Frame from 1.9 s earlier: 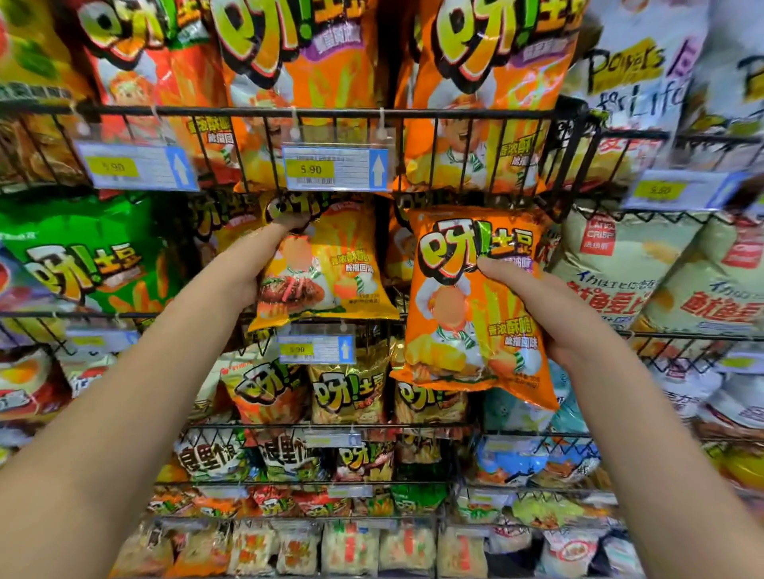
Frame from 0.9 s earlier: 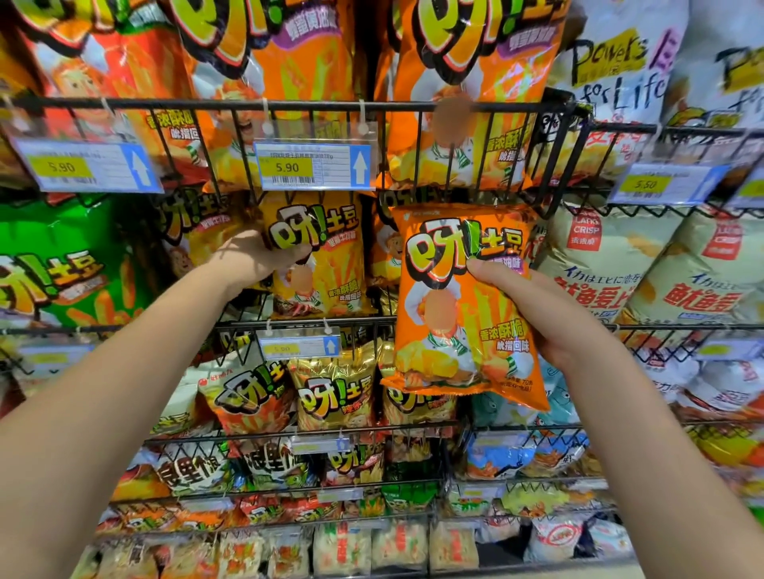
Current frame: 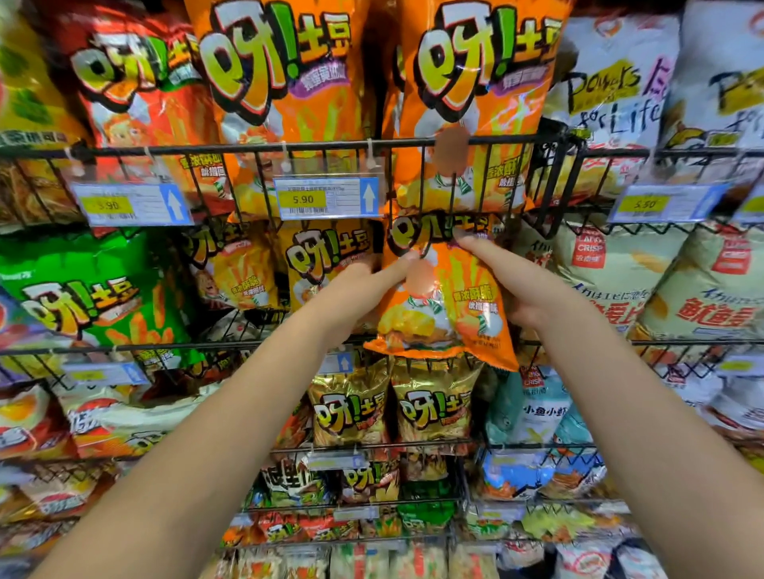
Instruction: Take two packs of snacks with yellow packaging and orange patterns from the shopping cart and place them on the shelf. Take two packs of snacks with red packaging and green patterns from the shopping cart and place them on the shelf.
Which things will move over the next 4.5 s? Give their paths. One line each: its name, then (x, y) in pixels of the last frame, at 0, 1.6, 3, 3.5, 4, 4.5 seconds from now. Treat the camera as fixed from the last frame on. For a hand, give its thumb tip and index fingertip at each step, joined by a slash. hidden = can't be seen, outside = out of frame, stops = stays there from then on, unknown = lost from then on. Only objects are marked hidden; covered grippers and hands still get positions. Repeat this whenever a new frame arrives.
orange potato stick snack bag: (444, 290) (438, 274) hidden hidden hidden hidden
left hand: (418, 252)/(403, 279) (420, 288)/(380, 255) outside unknown
right hand: (451, 238)/(441, 263) (456, 278)/(477, 263) outside unknown

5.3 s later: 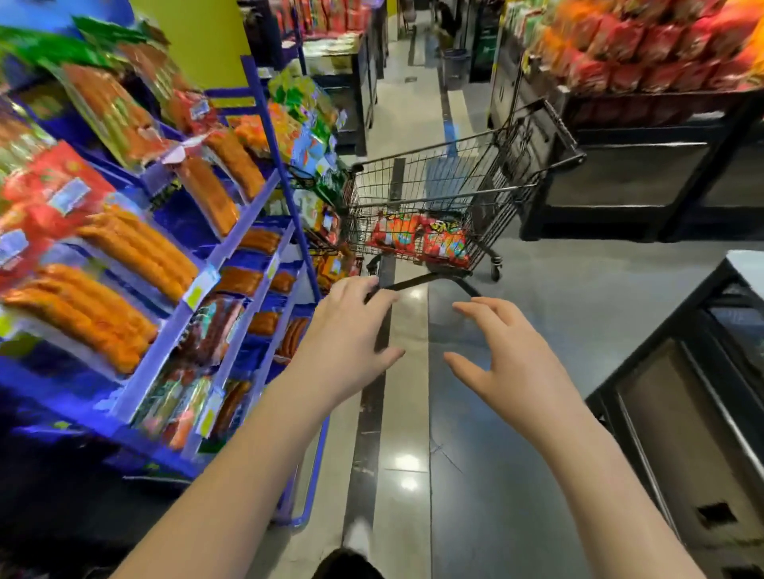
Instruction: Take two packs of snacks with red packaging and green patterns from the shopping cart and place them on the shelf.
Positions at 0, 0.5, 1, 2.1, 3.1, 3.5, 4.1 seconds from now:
red tomato potato stick snack bag: (396, 233) (396, 233) (396, 233) (396, 233) (395, 231) (395, 229) (393, 217)
red tomato potato stick snack bag: (445, 241) (445, 241) (445, 241) (445, 241) (442, 240) (444, 249) (442, 263)
left hand: (407, 348)/(399, 287) (407, 205)/(406, 172) (408, 167)/(408, 144) (413, 180)/(403, 175) (401, 216)/(382, 228) (397, 221)/(394, 222) (397, 202)/(390, 215)
right hand: (448, 355)/(455, 304) (427, 212)/(436, 187) (433, 175)/(440, 157) (433, 175)/(435, 168) (433, 207)/(441, 208) (444, 214)/(453, 218) (441, 231)/(453, 239)

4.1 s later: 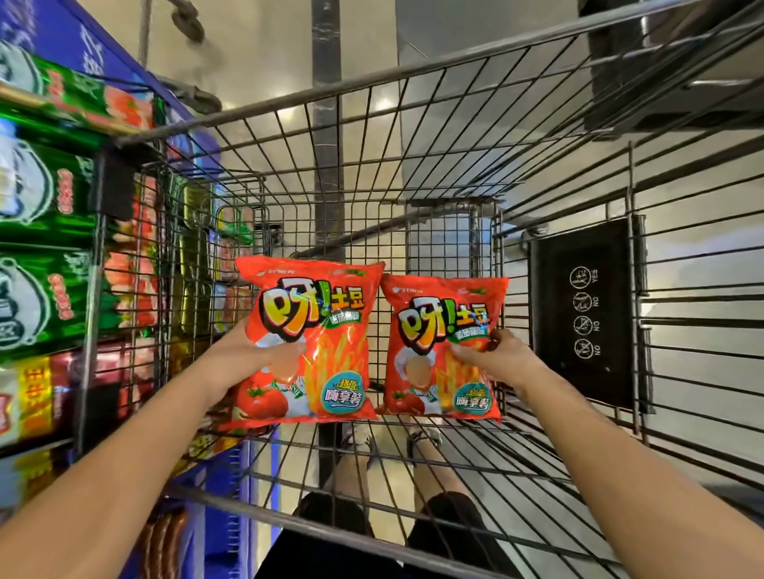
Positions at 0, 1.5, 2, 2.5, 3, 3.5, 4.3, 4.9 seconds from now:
red tomato potato stick snack bag: (308, 341) (202, 289) outside outside hidden hidden hidden hidden
red tomato potato stick snack bag: (442, 346) (516, 253) (546, 201) (356, 420) outside outside hidden hidden
left hand: (309, 351)/(300, 320) (125, 349)/(146, 231) unknown
right hand: (450, 353)/(476, 343) (579, 285)/(574, 234) outside/(693, 132) unknown

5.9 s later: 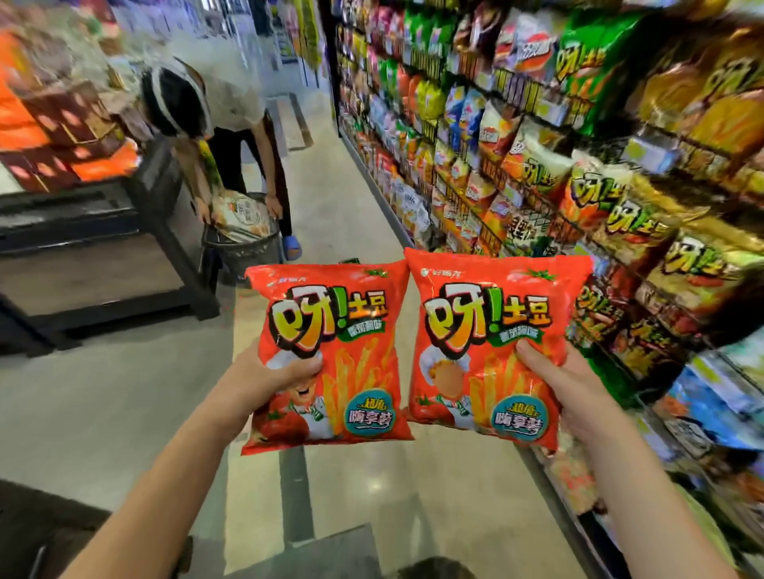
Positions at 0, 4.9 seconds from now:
red tomato potato stick snack bag: (328, 356) outside
red tomato potato stick snack bag: (491, 344) outside
left hand: (324, 361)/(319, 336) outside
right hand: (515, 353)/(510, 326) outside

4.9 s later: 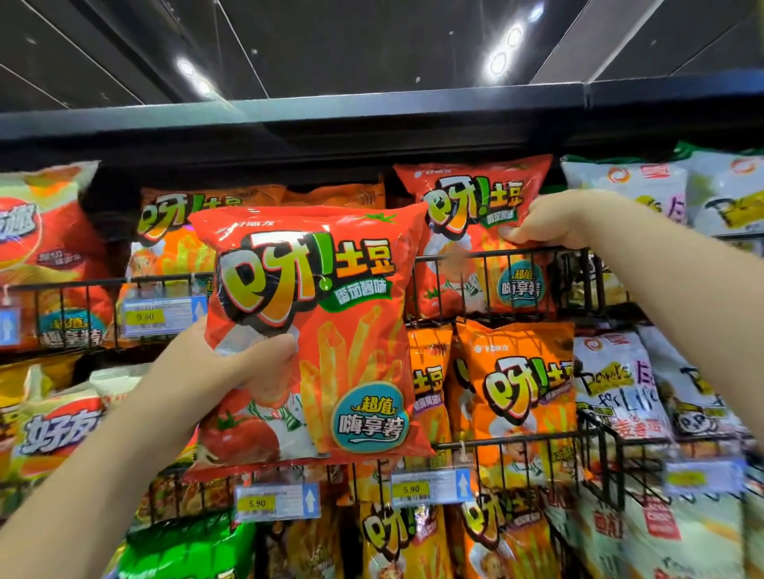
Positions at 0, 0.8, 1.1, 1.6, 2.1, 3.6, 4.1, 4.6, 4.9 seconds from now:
red tomato potato stick snack bag: (308, 337) (339, 260) (332, 172) (322, 151) (334, 218) (332, 238) (351, 247) (351, 245) (340, 241)
left hand: (293, 344)/(283, 300) (333, 262)/(310, 243) (328, 177)/(278, 142) (303, 188)/(278, 131) (311, 225)/(279, 180) (312, 253)/(286, 194) (375, 243)/(349, 183) (378, 236)/(352, 193) (419, 327)/(399, 267)
right hand: (495, 236)/(513, 242) (460, 188)/(472, 182) (372, 193)/(404, 154) (349, 179)/(383, 129) (350, 225)/(387, 206) (415, 256)/(430, 210) (452, 248)/(475, 183) (451, 240)/(483, 189) (487, 290)/(509, 239)

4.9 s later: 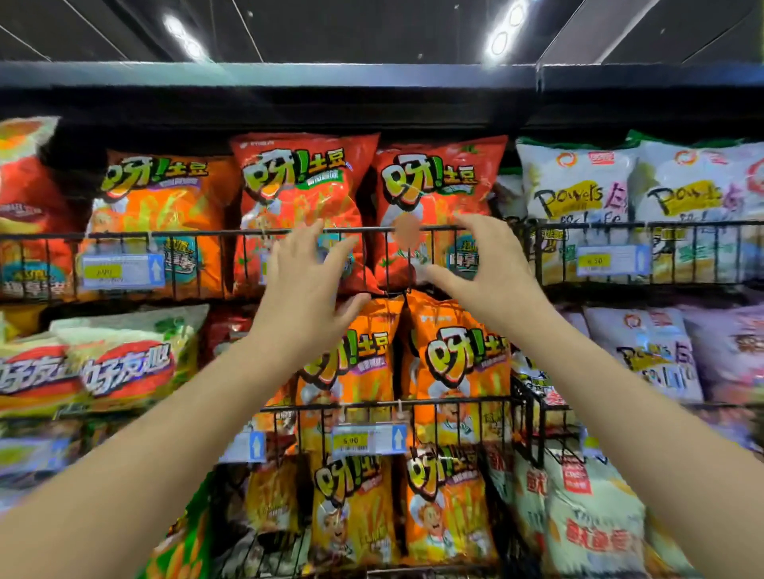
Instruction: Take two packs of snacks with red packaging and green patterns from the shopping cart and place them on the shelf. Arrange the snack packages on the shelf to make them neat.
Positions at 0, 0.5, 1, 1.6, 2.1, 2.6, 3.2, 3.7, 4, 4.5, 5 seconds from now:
left hand: (365, 296)/(349, 238) (381, 385)/(381, 334) (388, 416)/(387, 366) (389, 563)/(378, 509) outside/(368, 555) outside outside outside/(718, 546) outside/(713, 446) outside outside/(763, 316)
right hand: (427, 262)/(455, 216) (452, 374)/(446, 328) (451, 416)/(448, 369) (442, 551)/(442, 497) outside/(454, 535) outside outside outside outside outside outside

